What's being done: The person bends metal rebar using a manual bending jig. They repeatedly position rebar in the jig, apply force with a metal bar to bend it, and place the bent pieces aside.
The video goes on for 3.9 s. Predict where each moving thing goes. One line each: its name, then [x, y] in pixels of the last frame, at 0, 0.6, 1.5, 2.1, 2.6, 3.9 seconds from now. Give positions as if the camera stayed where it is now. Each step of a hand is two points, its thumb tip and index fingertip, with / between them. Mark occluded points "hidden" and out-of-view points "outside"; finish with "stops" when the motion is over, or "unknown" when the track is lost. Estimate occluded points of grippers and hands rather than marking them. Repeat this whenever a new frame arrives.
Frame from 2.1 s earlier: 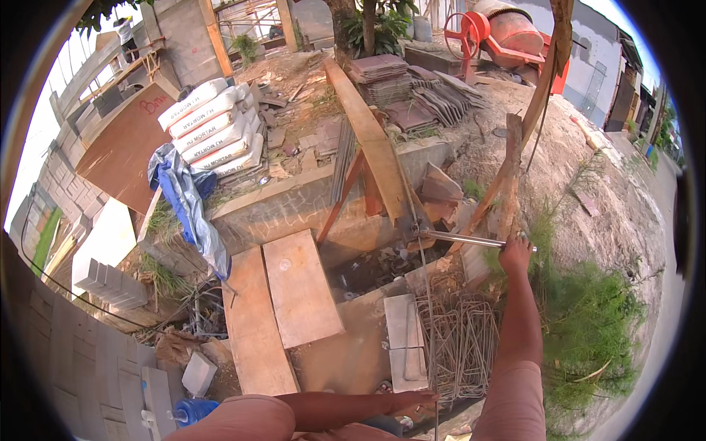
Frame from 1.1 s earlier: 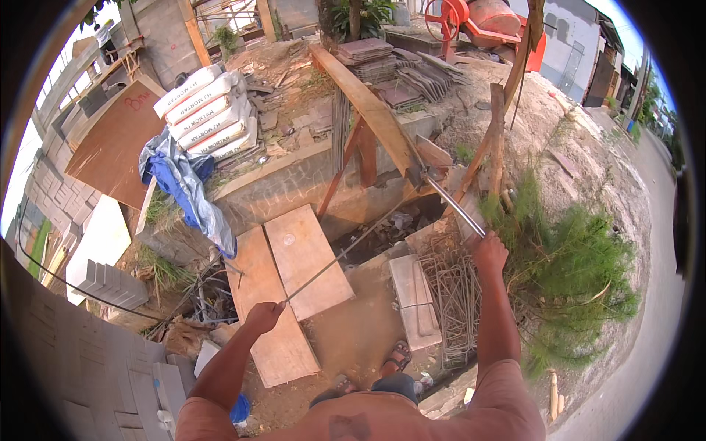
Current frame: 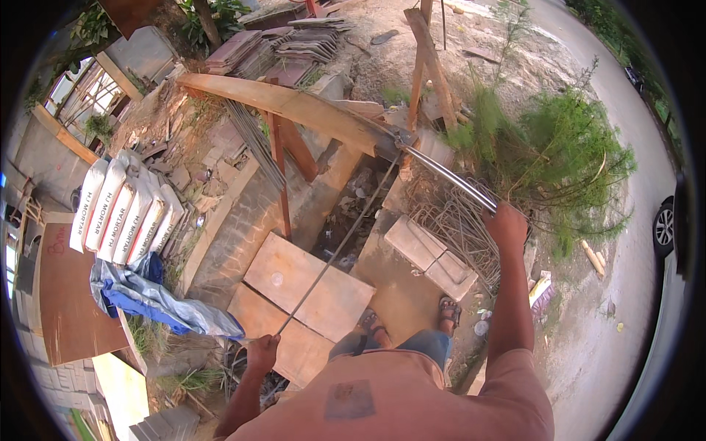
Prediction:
thin steel rebar rod: [389, 171] [381, 167] [296, 68] [305, 130] [343, 132] [373, 138]
shiny metal bending bar: [458, 183] [436, 201] [495, 106] [446, 108] [474, 135] [471, 161]
left hand: [279, 334]/[273, 346] [260, 280]/[253, 282] [267, 238]/[266, 256] [281, 290]/[279, 304] [298, 264]/[297, 277] [270, 215]/[262, 229]
right hand: [486, 212]/[500, 216] [454, 243]/[464, 247] [497, 175]/[504, 171] [467, 145]/[472, 146] [487, 179]/[491, 182] [475, 211]/[485, 213]

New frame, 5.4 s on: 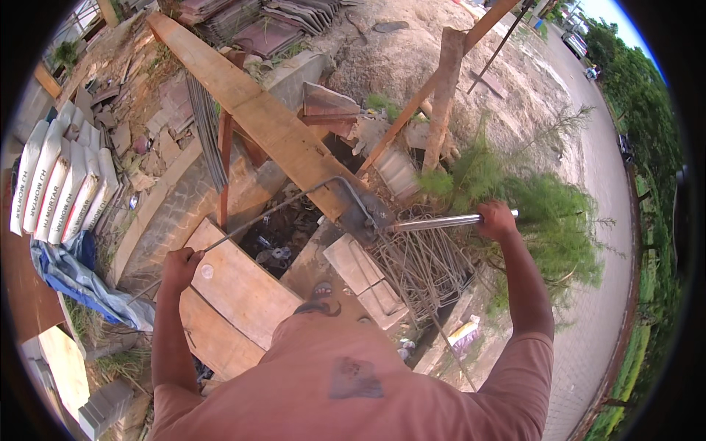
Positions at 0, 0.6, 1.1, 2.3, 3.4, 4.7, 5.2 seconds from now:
thin steel rebar rod: [342, 182] [341, 180] [341, 177] [361, 207] [354, 183] [342, 227] [540, 57]
shiny metal bending bar: [447, 222] [437, 212] [437, 209] [429, 242] [411, 273] [446, 273] [434, 278]
left hand: [202, 251]/[190, 262] [201, 252]/[188, 263] [202, 252]/[192, 258] [289, 347]/[279, 354] [232, 306]/[220, 307] [225, 303]/[223, 304] [371, 308]/[383, 294]
right hand: [480, 221]/[481, 217] [470, 201]/[469, 198] [469, 202]/[470, 201] [441, 263]/[450, 259] [428, 314]/[438, 320] [406, 323]/[408, 334] [358, 316]/[359, 311]

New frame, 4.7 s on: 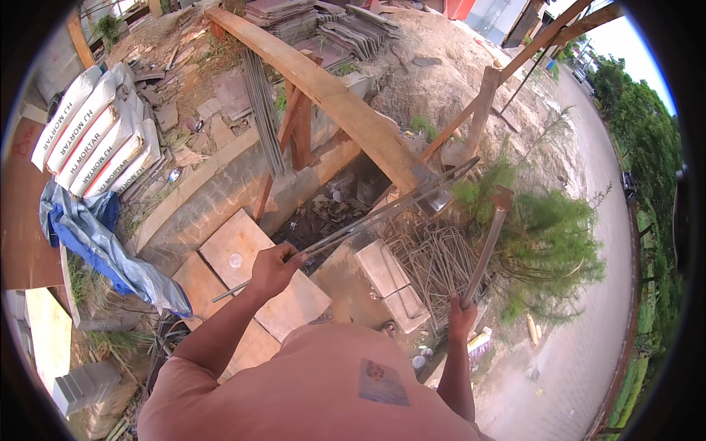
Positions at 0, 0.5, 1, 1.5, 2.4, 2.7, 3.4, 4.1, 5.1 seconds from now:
thin steel rebar rod: [425, 190] [548, 83] [492, 144] [480, 158] [403, 158] [374, 164] [364, 147] [368, 150] [364, 155]
shiny metal bending bar: [487, 248] [487, 236] [502, 306] [511, 269] [487, 212] [465, 217] [446, 194] [484, 240] [473, 222]
left hand: [305, 254]/[297, 260] [463, 230]/[467, 226] outside outside [337, 68]/[322, 75] [335, 123]/[328, 120] [334, 115]/[319, 99] [335, 113]/[322, 96] [325, 113]/[316, 95]
right hand: [454, 294]/[454, 306] [428, 271]/[427, 269] [444, 310]/[442, 313] [459, 301]/[459, 304] [464, 248]/[466, 255] [459, 256]/[462, 262] [440, 227]/[445, 235] [508, 234]/[516, 236] [505, 198]/[513, 199]

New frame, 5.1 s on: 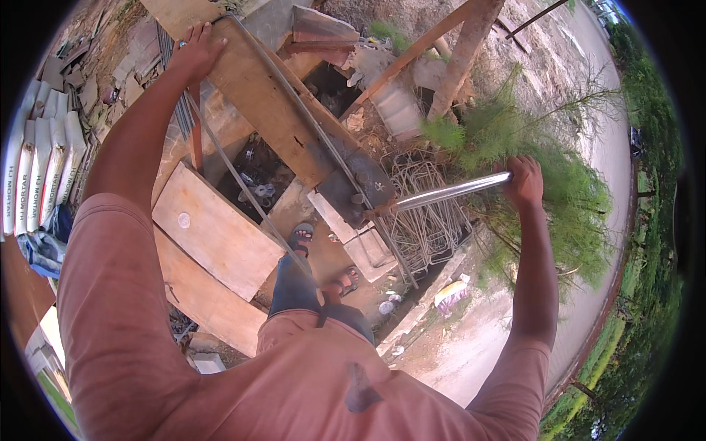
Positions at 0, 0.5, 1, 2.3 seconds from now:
thin steel rebar rod: [289, 88] [297, 78] [304, 65] [297, 81]
shiny metal bending bar: [447, 193] [444, 221] [381, 271] [255, 216]
left hand: [220, 47]/[208, 24] [218, 39]/[211, 17] [232, 28]/[220, 9] [207, 29]/[207, 20]
right hand: [502, 166]/[513, 172] [503, 241]/[506, 246] [393, 349]/[398, 356] [309, 277]/[317, 272]

